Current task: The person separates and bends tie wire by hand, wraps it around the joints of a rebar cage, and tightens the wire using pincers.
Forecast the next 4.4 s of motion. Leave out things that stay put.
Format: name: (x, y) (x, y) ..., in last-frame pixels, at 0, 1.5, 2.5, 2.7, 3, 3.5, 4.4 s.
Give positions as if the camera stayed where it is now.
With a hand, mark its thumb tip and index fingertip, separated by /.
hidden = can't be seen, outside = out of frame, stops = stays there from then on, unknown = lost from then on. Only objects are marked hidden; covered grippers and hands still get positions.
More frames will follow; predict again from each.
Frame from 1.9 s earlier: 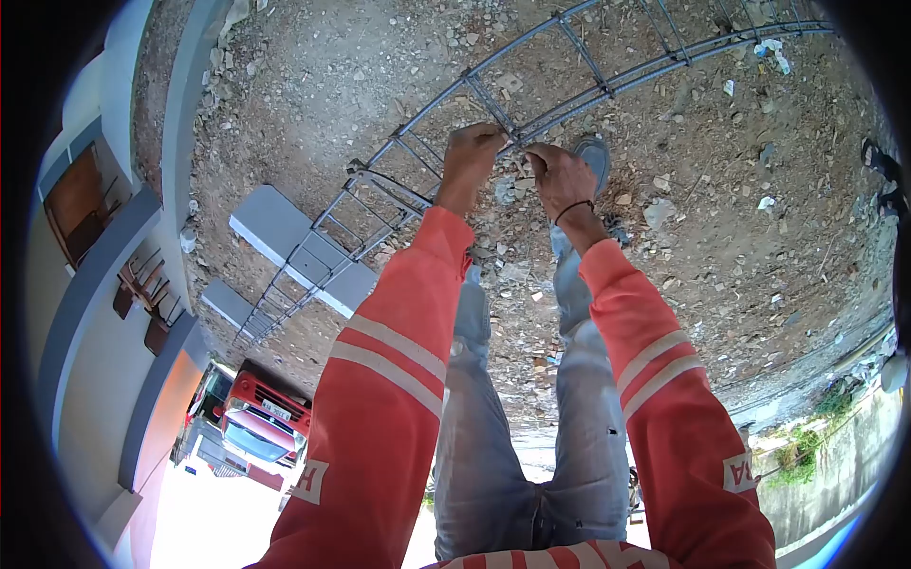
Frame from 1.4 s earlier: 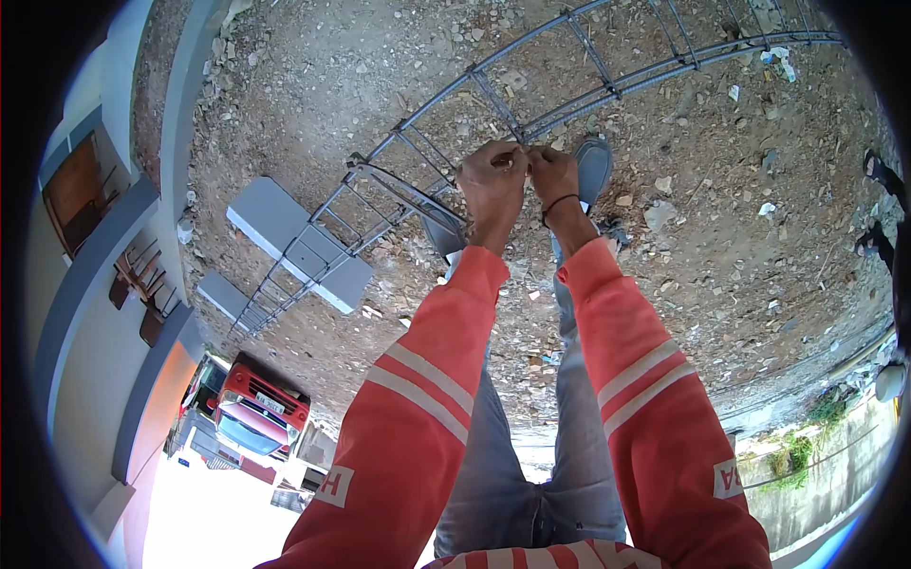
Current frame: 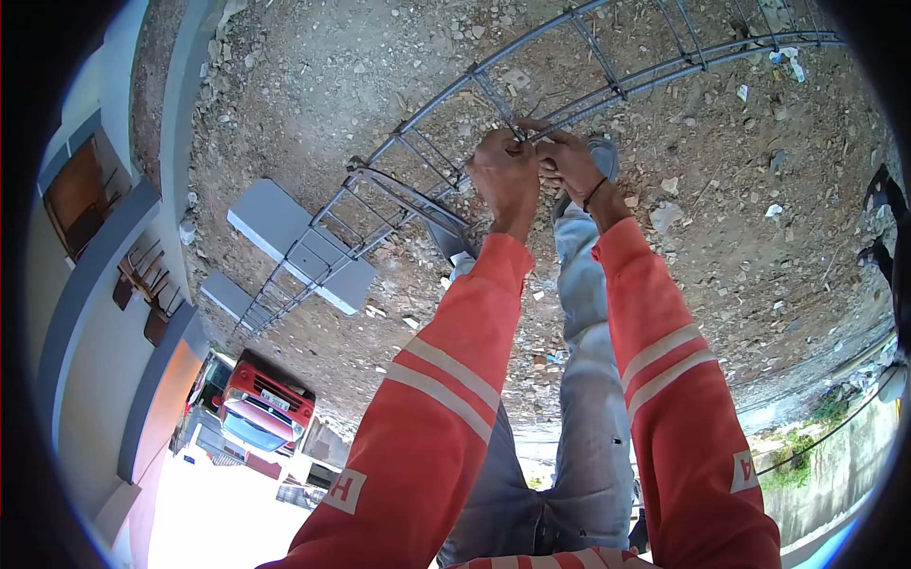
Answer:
steel pincers: (406, 195) (406, 195) (393, 203) (413, 205) (591, 208) (578, 194) (559, 191)
thin tie wire: (524, 141) (526, 164) hidden hidden hidden hidden hidden
left hand: (527, 145)/(518, 145) (527, 150)/(535, 160) (403, 185)/(393, 191) (425, 208)/(424, 207) (519, 126)/(482, 121) (530, 129)/(532, 141) (531, 130)/(530, 141)
right hand: (535, 152)/(520, 128) (530, 174)/(545, 187) (443, 250)/(446, 212) (417, 261)/(420, 228) (606, 245)/(612, 203) (613, 224)/(613, 209) (586, 225)/(589, 208)

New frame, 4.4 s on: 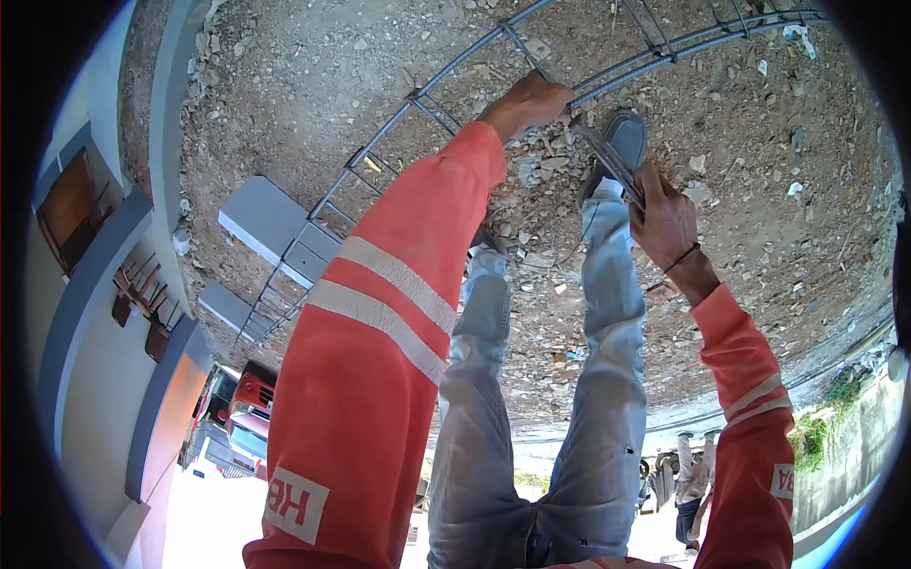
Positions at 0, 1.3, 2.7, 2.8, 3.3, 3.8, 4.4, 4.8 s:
steel pincers: (608, 159) (602, 169) (599, 165) (589, 169) (621, 190) (612, 260) (561, 136) (596, 168)
thin tie wire: hidden hidden hidden hidden hidden (576, 250) (512, 316) (526, 221)
left hand: (566, 94)/(564, 108) (540, 81)/(540, 74) (546, 84)/(541, 79) (540, 83)/(536, 78) (549, 88)/(544, 85) (588, 256)/(580, 280) (506, 314)/(516, 314) (530, 237)/(527, 214)
right hand: (636, 199)/(641, 179) (631, 233)/(640, 192) (610, 202)/(632, 201) (590, 214)/(608, 216) (640, 240)/(604, 235) (621, 304)/(614, 278) (566, 143)/(579, 134) (563, 189)/(563, 193)

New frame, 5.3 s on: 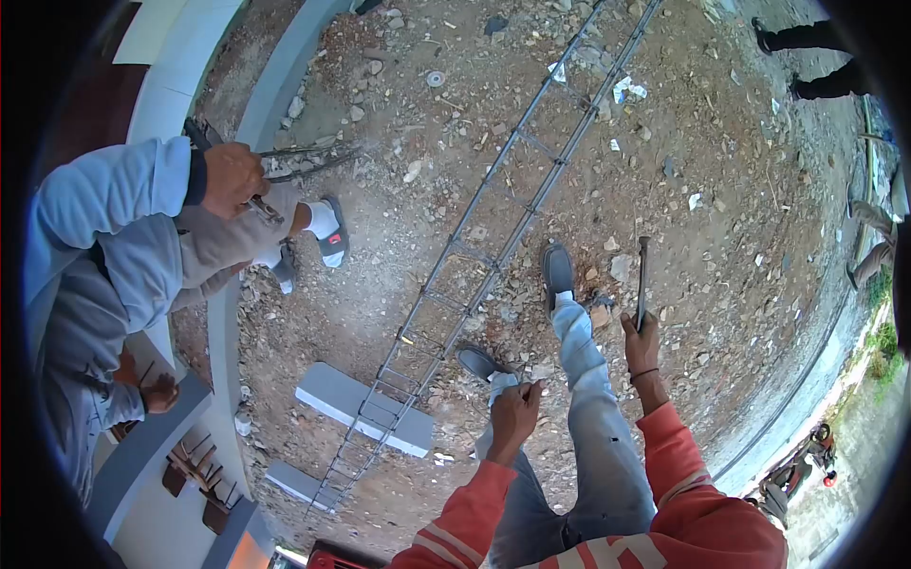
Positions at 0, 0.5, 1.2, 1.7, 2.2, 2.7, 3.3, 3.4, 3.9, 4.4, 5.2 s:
steel pincers: (642, 284) (576, 370) (644, 162) (652, 132) stops
thin tie wire: (532, 387) (602, 442) (571, 321) (639, 143) (625, 116) (609, 137) (607, 115) (610, 106) (596, 85) (594, 104) (598, 110)
left hand: (541, 381)/(533, 402) (620, 440)/(607, 453) (551, 327)/(570, 320) (634, 150)/(639, 144) (612, 106)/(614, 103) (588, 125)/(578, 126) (602, 108)/(592, 108) (607, 105)/(599, 106) (591, 104)/(591, 108) (593, 106)/(588, 104) (598, 106)/(596, 110)
right hand: (621, 325)/(623, 323) (645, 431)/(655, 397) (681, 175)/(684, 170) (674, 140)/(673, 122) (650, 131)/(641, 137) (631, 143)/(635, 151) (613, 120)/(617, 128) (612, 105)/(616, 110) (600, 60)/(607, 62) (606, 114)/(586, 103) (597, 119)/(592, 114)

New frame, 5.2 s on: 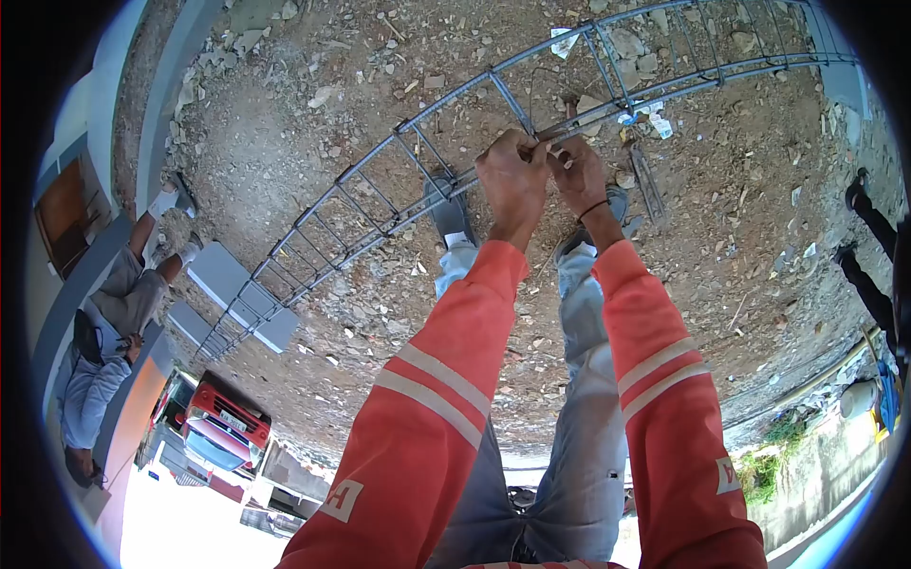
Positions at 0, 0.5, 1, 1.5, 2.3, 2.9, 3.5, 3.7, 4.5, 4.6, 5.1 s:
steel pincers: (645, 179) (645, 179) (645, 179) (645, 179) (643, 174) (642, 170) (643, 154) (650, 179) (674, 188) (664, 224) (597, 178)
thin tie wire: (547, 147) (544, 142) (551, 145) (552, 167) (564, 157) (545, 161) (545, 161) (547, 159) (540, 147) (542, 143) (536, 168)
left hand: (542, 147)/(534, 151) (546, 141)/(536, 142) (549, 146)/(537, 149) (528, 144)/(532, 152) (536, 153)/(558, 148) (544, 157)/(557, 151) (558, 164)/(547, 157) (556, 161)/(543, 160) (544, 149)/(539, 151) (543, 145)/(541, 148) (551, 118)/(509, 104)
right hand: (541, 155)/(542, 142) (540, 145)/(537, 139) (567, 149)/(569, 141) (558, 184)/(561, 185) (579, 155)/(582, 150) (648, 169)/(653, 159) (636, 157)/(647, 142) (637, 164)/(636, 147) (676, 164)/(668, 158) (640, 208)/(636, 206) (599, 201)/(590, 163)

